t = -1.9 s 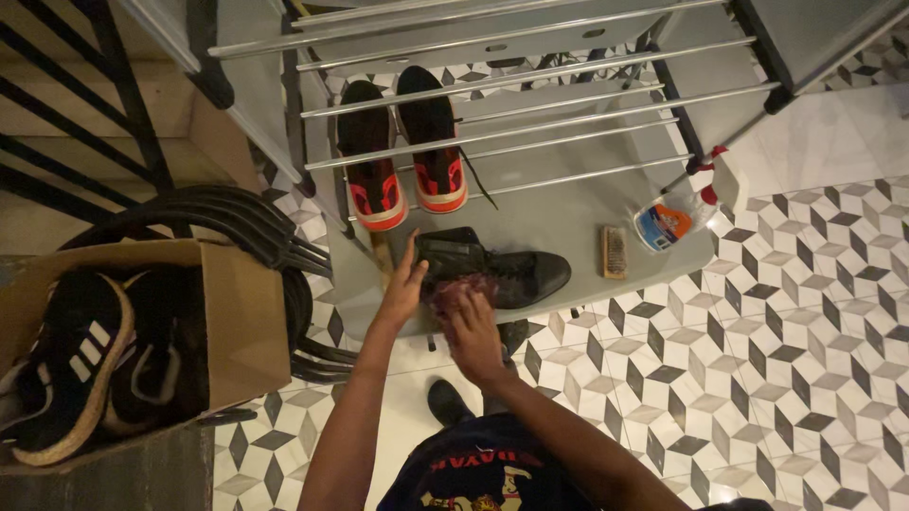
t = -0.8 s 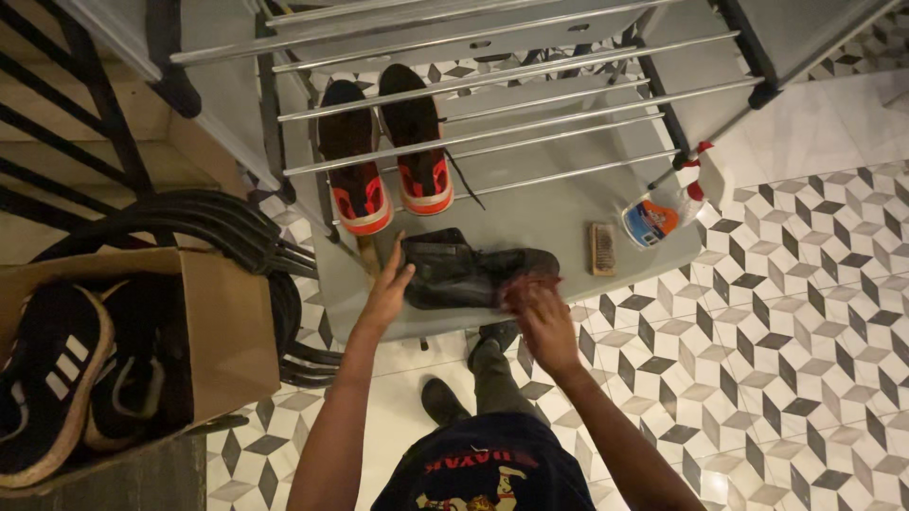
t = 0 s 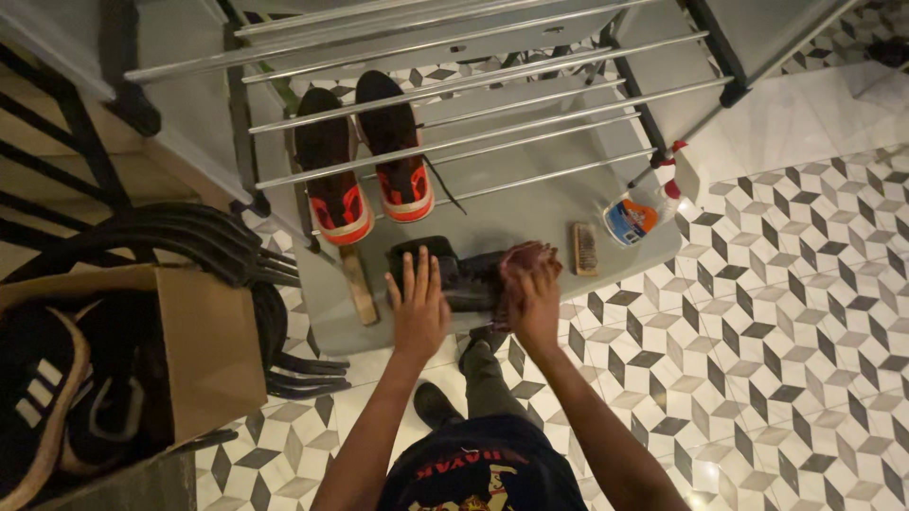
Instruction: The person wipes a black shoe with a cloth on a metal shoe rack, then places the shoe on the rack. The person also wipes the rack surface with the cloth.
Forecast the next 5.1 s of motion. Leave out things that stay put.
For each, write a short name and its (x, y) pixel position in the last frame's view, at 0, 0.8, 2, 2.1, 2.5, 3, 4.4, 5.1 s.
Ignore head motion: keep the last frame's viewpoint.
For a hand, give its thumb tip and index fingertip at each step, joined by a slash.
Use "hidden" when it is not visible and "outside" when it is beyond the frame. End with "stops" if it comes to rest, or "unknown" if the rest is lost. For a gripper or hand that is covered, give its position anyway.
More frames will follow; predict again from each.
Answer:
maroon cloth: (528, 270) (520, 254) (531, 290) (528, 271) (521, 277) (513, 272) (496, 261) (453, 266)
left hand: (445, 297)/(439, 255) (476, 303)/(464, 260) (475, 302)/(462, 258) (473, 303)/(461, 258) (473, 301)/(460, 257) (472, 302)/(461, 258) (439, 288)/(412, 241) (429, 328)/(426, 312)
right hand: (510, 291)/(514, 267) (502, 263)/(498, 248) (507, 309)/(513, 282) (506, 288)/(511, 263) (500, 305)/(504, 279) (488, 295)/(491, 275) (488, 291)/(478, 251) (453, 288)/(431, 263)

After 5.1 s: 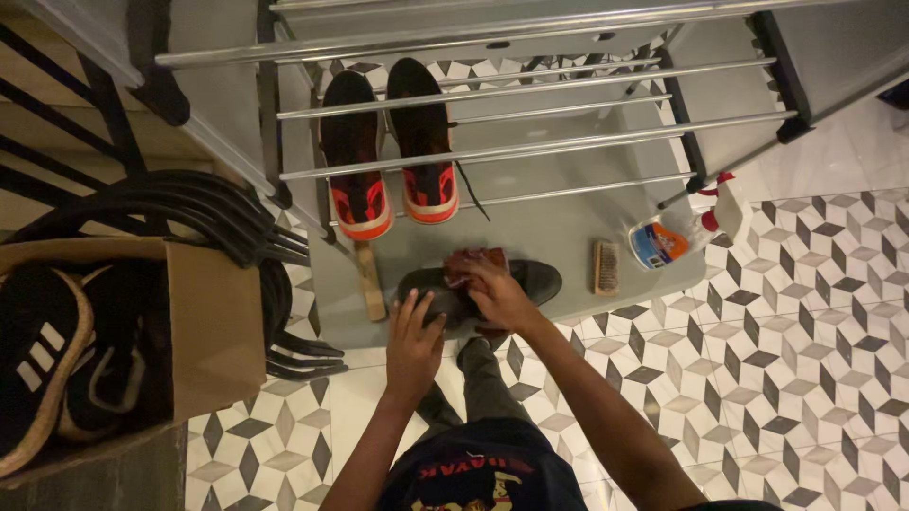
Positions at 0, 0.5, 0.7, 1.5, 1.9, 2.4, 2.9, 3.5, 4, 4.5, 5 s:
maroon cloth: (476, 271) (432, 277) (455, 277) (491, 270) (470, 284) (481, 285) (488, 286) (455, 290) (459, 294) (450, 301) (448, 299)
left hand: (444, 332)/(443, 316) (447, 326)/(440, 315) (448, 326)/(440, 307) (450, 324)/(399, 280) (450, 328)/(399, 279) (443, 338)/(405, 279) (423, 324)/(403, 280) (417, 317)/(404, 281) (414, 317)/(407, 283) (416, 334)/(406, 279) (425, 330)/(415, 281)
right hand: (472, 294)/(453, 267) (442, 289)/(422, 262) (459, 297)/(440, 264) (481, 292)/(469, 257) (471, 318)/(452, 295) (484, 324)/(466, 296) (474, 318)/(463, 286) (442, 325)/(428, 295) (444, 326)/(433, 300) (447, 344)/(429, 315) (445, 340)/(430, 314)

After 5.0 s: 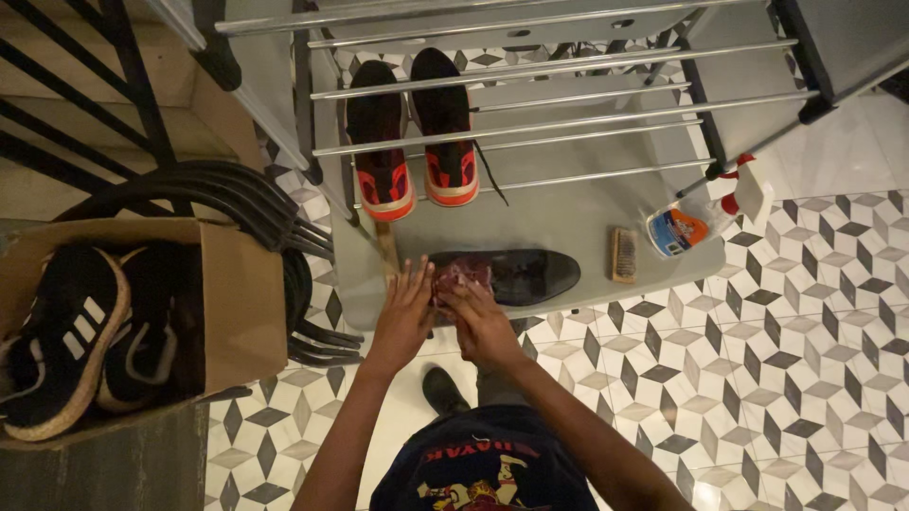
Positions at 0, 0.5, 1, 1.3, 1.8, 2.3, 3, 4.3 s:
maroon cloth: (463, 281) (465, 278) (472, 257) (517, 249) (512, 253) (529, 258) (527, 257) (530, 273)
left hand: (440, 310)/(431, 262) (440, 311)/(429, 261) (443, 308)/(428, 260) (450, 287)/(430, 264) (442, 284)/(425, 261) stops
right hand: (459, 321)/(446, 295) (464, 312)/(452, 285) (460, 268)/(454, 253) (503, 264)/(503, 233) (498, 259)/(500, 247) (518, 272)/(525, 242) (511, 269)/(514, 251) (524, 302)/(518, 278)

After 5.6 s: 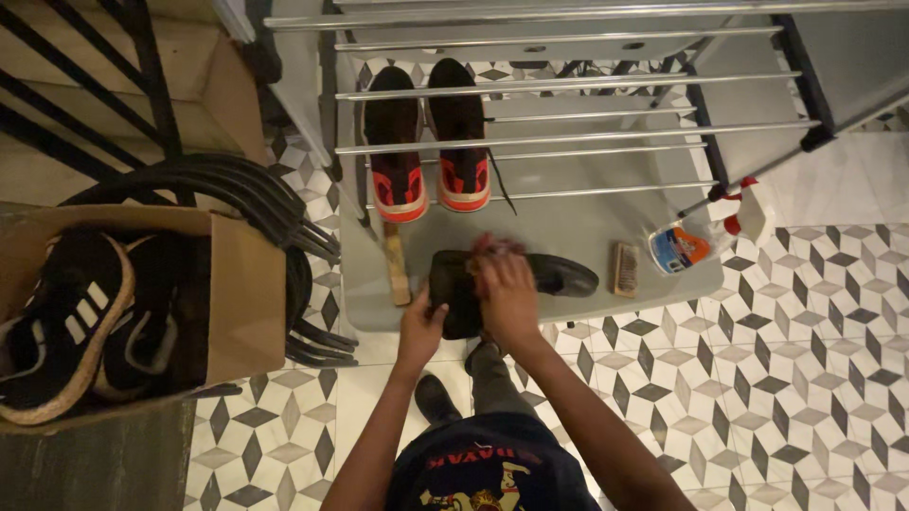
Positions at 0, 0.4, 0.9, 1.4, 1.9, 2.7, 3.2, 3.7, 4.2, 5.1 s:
maroon cloth: (494, 257) (443, 264) (459, 266) (493, 271) (550, 264) (581, 267) (565, 258) (548, 258) (519, 251) (583, 260)
left hand: (445, 305)/(436, 279) (440, 306)/(439, 302) (447, 302)/(438, 290) (450, 298)/(432, 281) (451, 297)/(437, 279) (488, 294)/(482, 255) (490, 290)/(487, 252) (489, 288)/(486, 252) (481, 292)/(483, 251) (490, 283)/(486, 245)
right hand: (478, 288)/(471, 262) (444, 302)/(430, 277) (454, 305)/(441, 274) (487, 309)/(476, 276) (529, 294)/(536, 264) (556, 290)/(562, 265) (535, 281)/(543, 258) (523, 287)/(527, 259) (496, 277)/(499, 252) (551, 287)/(567, 255)

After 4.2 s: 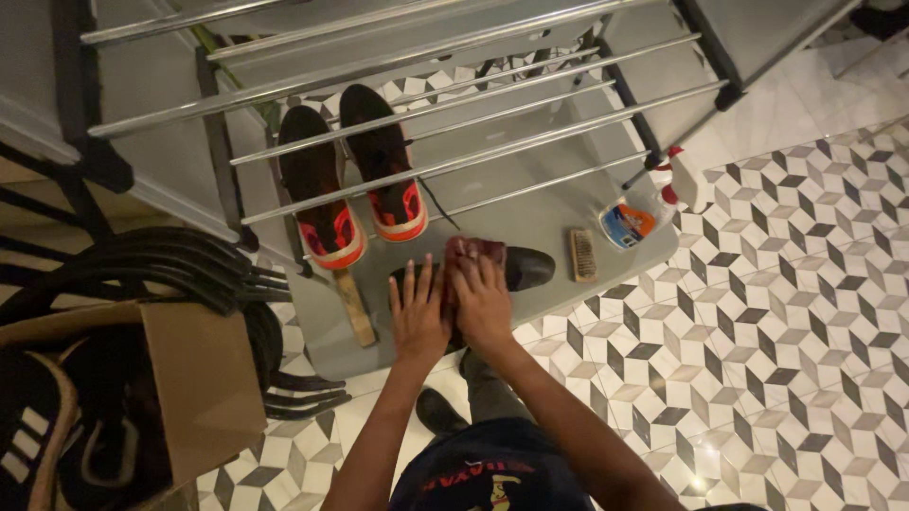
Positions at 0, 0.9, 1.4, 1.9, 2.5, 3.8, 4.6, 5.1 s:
maroon cloth: (474, 260) (539, 255) (507, 251) (514, 248) (508, 255) (457, 259) (417, 277) (458, 263)
left hand: (448, 307)/(440, 265) (454, 296)/(442, 260) (451, 297)/(439, 260) (452, 298)/(439, 260) (454, 299)/(441, 263) (440, 313)/(386, 280) (438, 313)/(388, 280) (442, 317)/(403, 275)
right hand: (458, 290)/(454, 265) (515, 288)/(521, 255) (480, 280)/(480, 258) (486, 276)/(491, 246) (482, 294)/(484, 258) (451, 285)/(441, 266) (410, 311)/(401, 290) (441, 292)/(431, 267)

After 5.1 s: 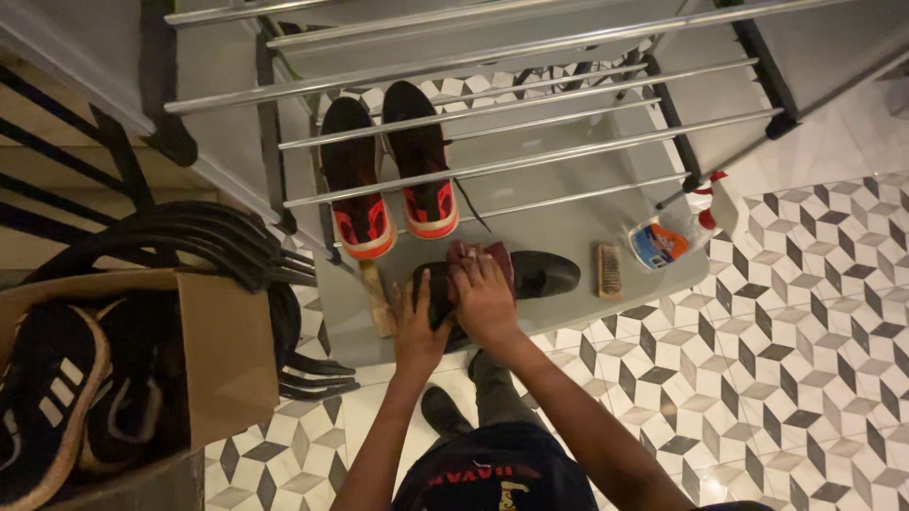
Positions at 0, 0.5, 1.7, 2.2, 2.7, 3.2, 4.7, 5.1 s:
black leather shoe: (490, 284) (488, 291) (482, 291) (491, 287) (507, 286) (511, 287) (500, 287) (500, 288)
maroon cloth: (480, 264) (511, 263) (533, 257) (526, 258) (566, 260) (586, 266) (509, 263) (543, 274)
left hand: (458, 316)/(424, 270) (456, 313)/(424, 272) (454, 313)/(425, 271) (483, 313)/(475, 265) (499, 311)/(487, 267) (501, 311)/(489, 268) (485, 303)/(460, 265) (487, 304)/(441, 267)
right hand: (460, 290)/(453, 265) (495, 291)/(492, 259) (519, 291)/(520, 260) (508, 287)/(503, 260) (544, 285)/(546, 258) (575, 281)/(566, 259) (497, 300)/(490, 274) (546, 302)/(535, 278)

